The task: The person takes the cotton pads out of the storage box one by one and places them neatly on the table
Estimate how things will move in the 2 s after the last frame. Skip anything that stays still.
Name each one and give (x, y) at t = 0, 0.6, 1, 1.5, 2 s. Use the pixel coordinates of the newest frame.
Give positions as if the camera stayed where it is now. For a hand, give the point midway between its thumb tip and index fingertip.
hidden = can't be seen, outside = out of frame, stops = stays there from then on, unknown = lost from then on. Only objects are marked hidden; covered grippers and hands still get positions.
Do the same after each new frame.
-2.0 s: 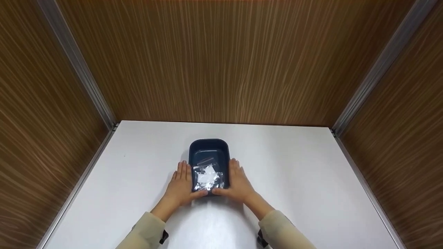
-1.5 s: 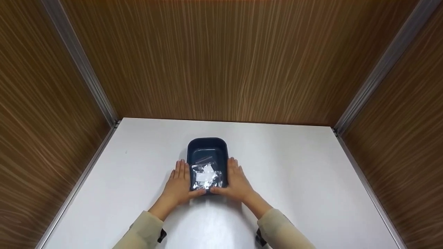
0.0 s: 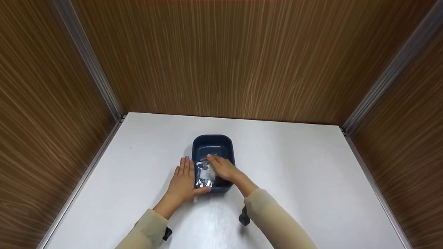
clear zip bag with white cotton pad: hidden (206, 171) (207, 172) (208, 163) (213, 154)
right hand: (212, 154) (212, 165) (214, 168) (220, 157) (227, 154)

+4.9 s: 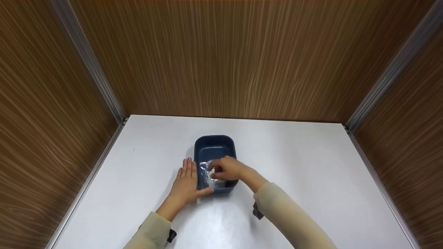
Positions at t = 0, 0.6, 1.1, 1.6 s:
clear zip bag with white cotton pad: (217, 177) (217, 172) (221, 163) (230, 157)
right hand: (215, 172) (222, 165) (231, 156) (240, 149)

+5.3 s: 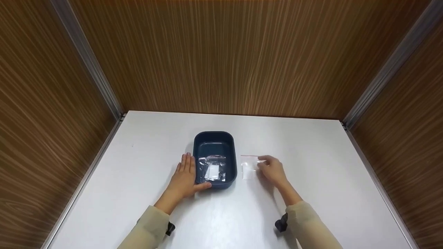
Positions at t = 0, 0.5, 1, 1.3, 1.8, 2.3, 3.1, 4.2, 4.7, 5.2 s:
clear zip bag with white cotton pad: (213, 168) (213, 168) (213, 168) (213, 168) (208, 167) (206, 166) (205, 166) (215, 154) (231, 151) (246, 146)
right hand: (263, 159) (244, 155) (231, 153) (225, 156) (223, 155) (219, 157) (214, 159) (223, 148) (238, 145) (254, 141)

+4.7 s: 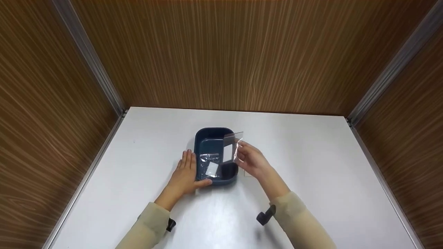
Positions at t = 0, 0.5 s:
clear zip bag with white cotton pad: (232, 148) (248, 144)
right hand: (239, 142) (256, 139)

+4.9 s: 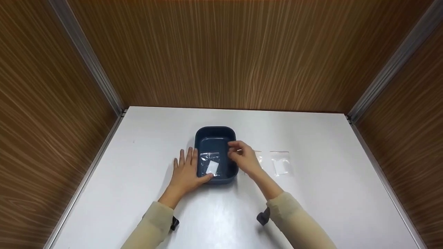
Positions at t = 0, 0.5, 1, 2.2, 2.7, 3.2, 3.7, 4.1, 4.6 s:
clear zip bag with white cotton pad: (210, 164) (210, 164) (210, 164) (207, 164) (210, 162) (215, 153) (221, 149) (230, 148) (239, 146)
right hand: (233, 148) (227, 146) (223, 150) (216, 155) (217, 154) (223, 145) (231, 142) (239, 141) (249, 139)

